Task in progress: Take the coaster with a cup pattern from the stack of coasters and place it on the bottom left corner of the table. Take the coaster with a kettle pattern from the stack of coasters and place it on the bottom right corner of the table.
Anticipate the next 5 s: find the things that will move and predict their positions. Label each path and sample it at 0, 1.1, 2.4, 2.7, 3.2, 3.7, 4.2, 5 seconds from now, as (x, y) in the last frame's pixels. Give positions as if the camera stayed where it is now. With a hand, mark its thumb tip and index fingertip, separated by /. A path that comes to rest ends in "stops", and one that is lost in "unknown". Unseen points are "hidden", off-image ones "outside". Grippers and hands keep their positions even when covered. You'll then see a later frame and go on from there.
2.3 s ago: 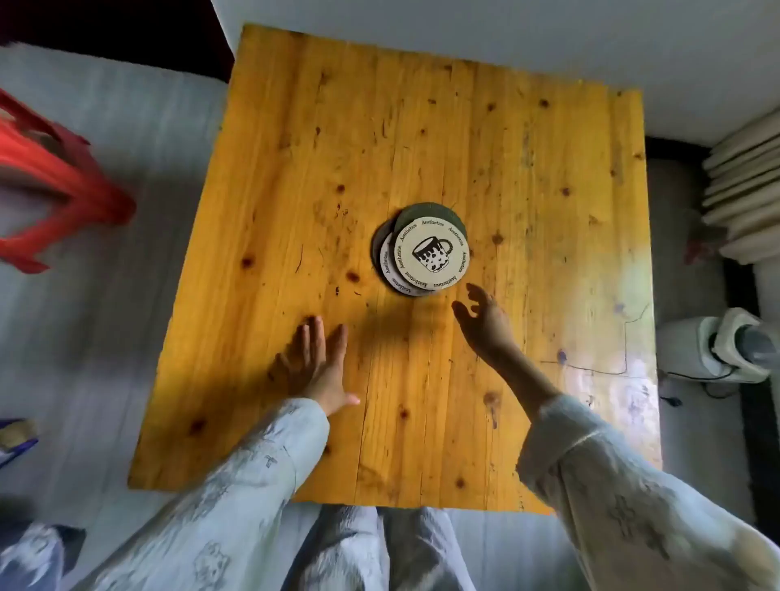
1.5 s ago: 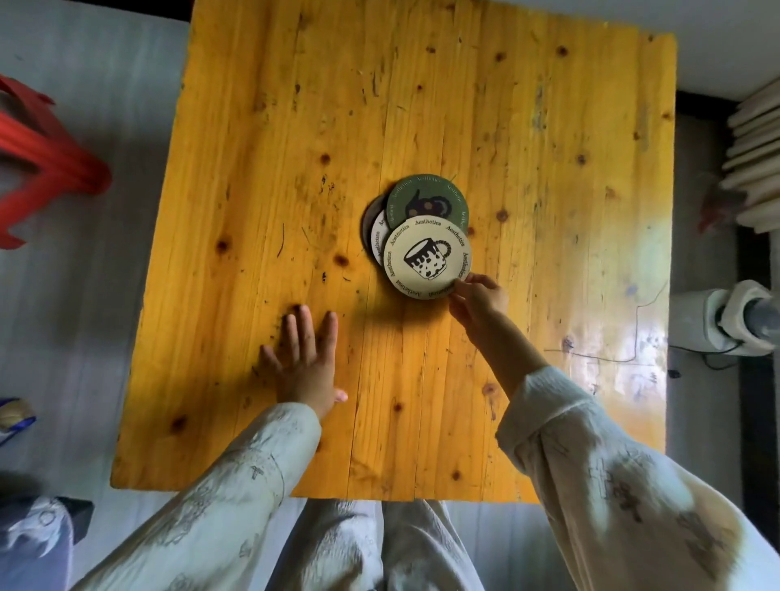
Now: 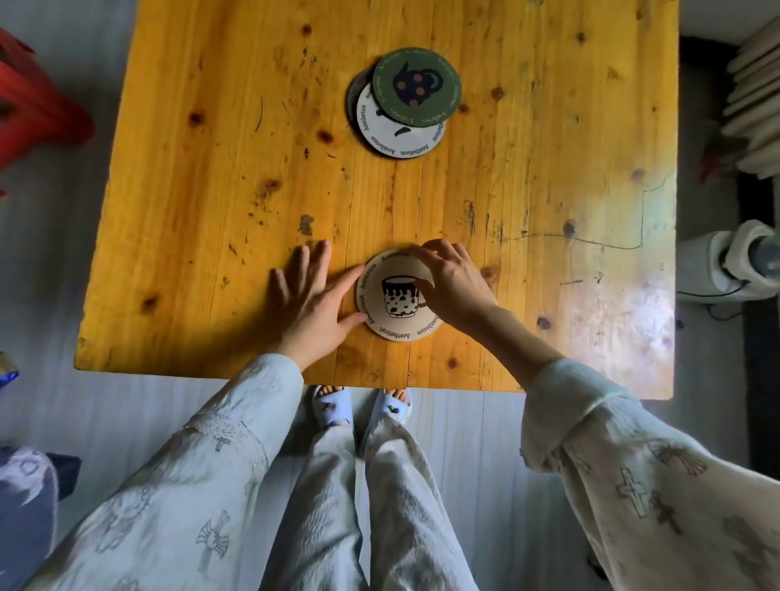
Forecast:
beige mug-pattern coaster: (401, 295) (408, 336) (407, 344) stops
left hand: (362, 310)/(362, 257) (370, 362)/(370, 299) (389, 333)/(384, 293) (583, 340)/(576, 289) outside outside outside (716, 181)/(670, 176)
right hand: (420, 279)/(411, 237) (423, 365)/(425, 300) (514, 350)/(535, 302) outside outside outside outside (762, 96)/(717, 92)

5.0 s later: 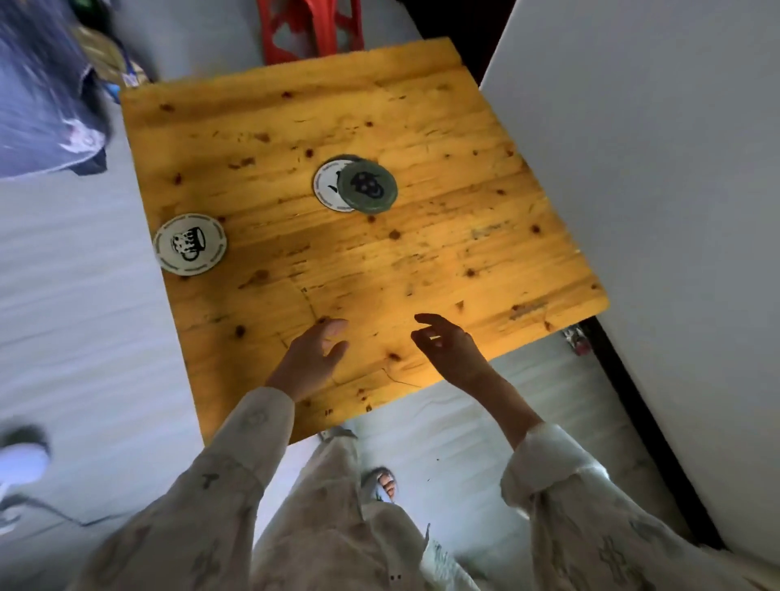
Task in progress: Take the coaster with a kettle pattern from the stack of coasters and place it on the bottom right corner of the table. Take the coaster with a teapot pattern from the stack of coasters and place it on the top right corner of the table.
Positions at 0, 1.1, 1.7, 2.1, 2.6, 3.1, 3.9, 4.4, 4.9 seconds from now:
green kettle-pattern coaster: (367, 186) (366, 184) (391, 293) (393, 290) (406, 317) (416, 335) (421, 348) stops
left hand: (347, 341)/(348, 321) (335, 308)/(305, 243) (333, 309)/(307, 244) (366, 284)/(361, 237) (377, 340)/(374, 296) (393, 354)/(384, 324) (390, 364)/(388, 340) (392, 366)/(393, 339) (358, 293)/(342, 266)
right hand: (413, 335)/(414, 317) (363, 206)/(361, 190) (429, 320)/(402, 304) (434, 300)/(429, 299) (444, 298)/(432, 298) (452, 315)/(435, 310) (458, 327)/(442, 326) (461, 329)/(443, 322) (415, 272)/(410, 268)

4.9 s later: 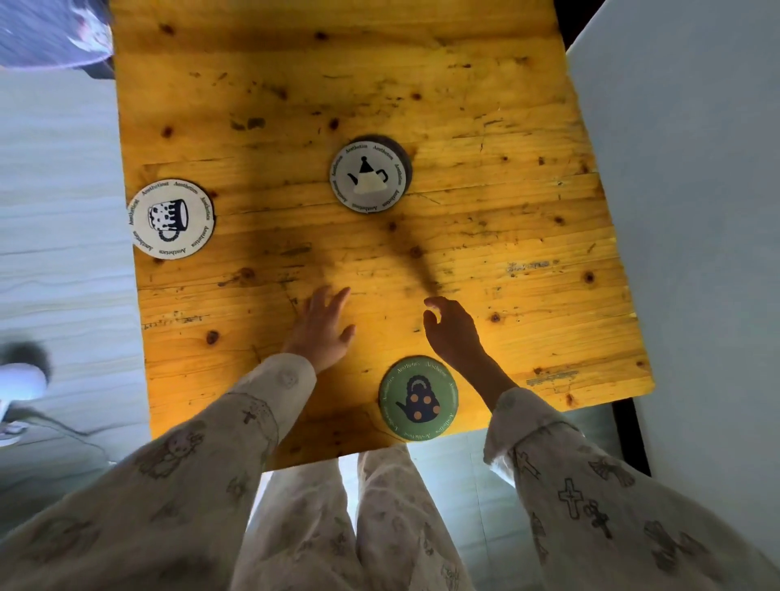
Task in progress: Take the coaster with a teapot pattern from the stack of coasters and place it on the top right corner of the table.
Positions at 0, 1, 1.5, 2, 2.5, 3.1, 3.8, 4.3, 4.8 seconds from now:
white teapot-pattern coaster: (368, 177) (373, 175) (425, 230) (436, 230) (477, 222) (522, 214) (562, 181) stops
left hand: (355, 324)/(344, 284) (341, 292)/(309, 218) (381, 290)/(367, 221) (424, 265)/(413, 217) (473, 260)/(453, 207) (503, 242)/(501, 190) (555, 208)/(548, 168) (562, 207)/(556, 170) (519, 240)/(520, 208)
right hand: (428, 314)/(425, 302) (385, 222)/(367, 205) (452, 280)/(443, 251) (515, 284)/(543, 240) (514, 284)/(541, 240) (539, 244)/(562, 214) (569, 229)/(597, 200) (570, 230)/(596, 203) (561, 259)/(571, 235)

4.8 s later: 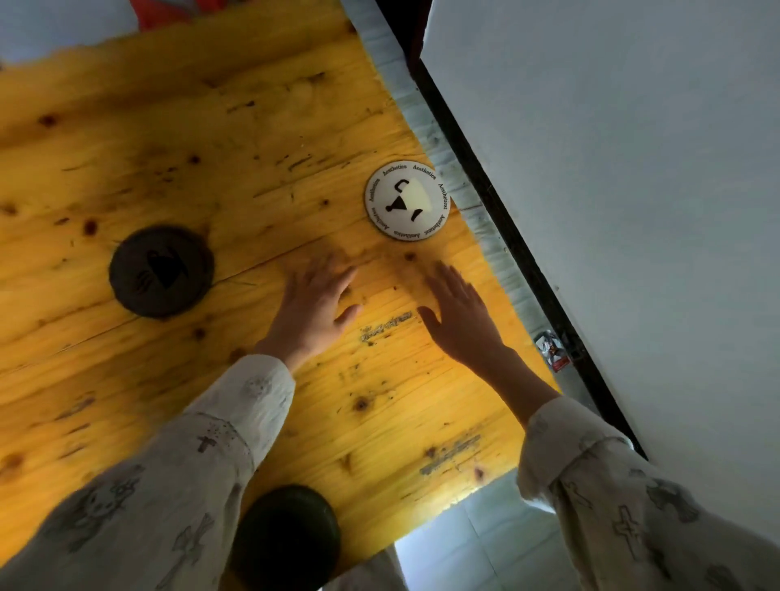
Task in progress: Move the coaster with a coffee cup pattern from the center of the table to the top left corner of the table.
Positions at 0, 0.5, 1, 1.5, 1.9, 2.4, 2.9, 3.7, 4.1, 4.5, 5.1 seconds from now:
brown coffee-cup coaster: (162, 271) (162, 271) (162, 271) (162, 271) (162, 271) (162, 271) (162, 271) (162, 271) (162, 271) (172, 269) (96, 182)
left hand: (361, 300)/(355, 258) (171, 523)/(166, 480) outside outside outside outside outside outside (11, 99)/(70, 86) (44, 135)/(102, 97) (43, 132)/(102, 97)
right hand: (419, 306)/(427, 270) (245, 464)/(257, 424) outside outside outside outside outside outside (77, 201)/(119, 218) (149, 219)/(205, 267) (68, 155)/(137, 156)

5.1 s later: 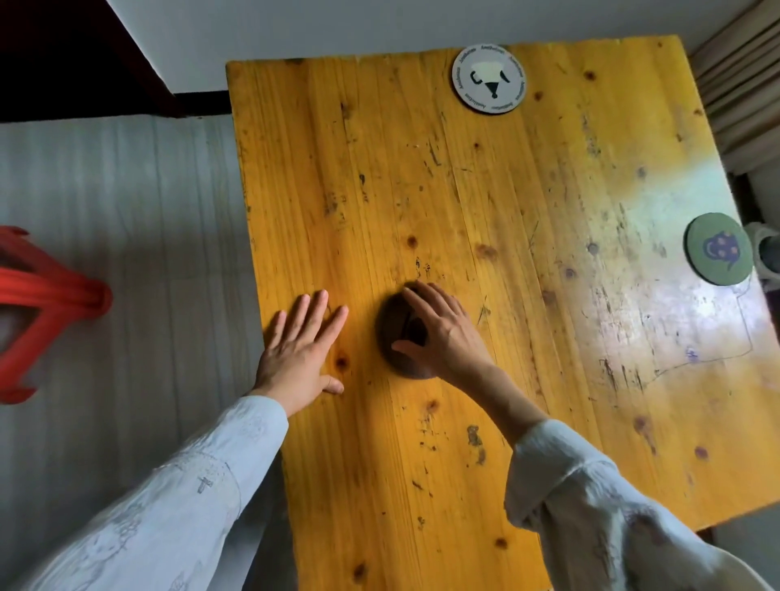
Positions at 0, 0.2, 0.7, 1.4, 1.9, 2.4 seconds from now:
brown coffee-cup coaster: (414, 333) (411, 336) (387, 339) (319, 325) (311, 314) (310, 312)
left hand: (344, 378)/(342, 300) (343, 379)/(342, 299) (366, 385)/(350, 325) (293, 373)/(269, 323) (284, 359)/(262, 311) (284, 365)/(261, 312)
right hand: (395, 343)/(406, 284) (430, 329)/(440, 292) (429, 324)/(420, 329) (361, 296)/(359, 300) (357, 287)/(355, 286) (352, 287)/(351, 287)

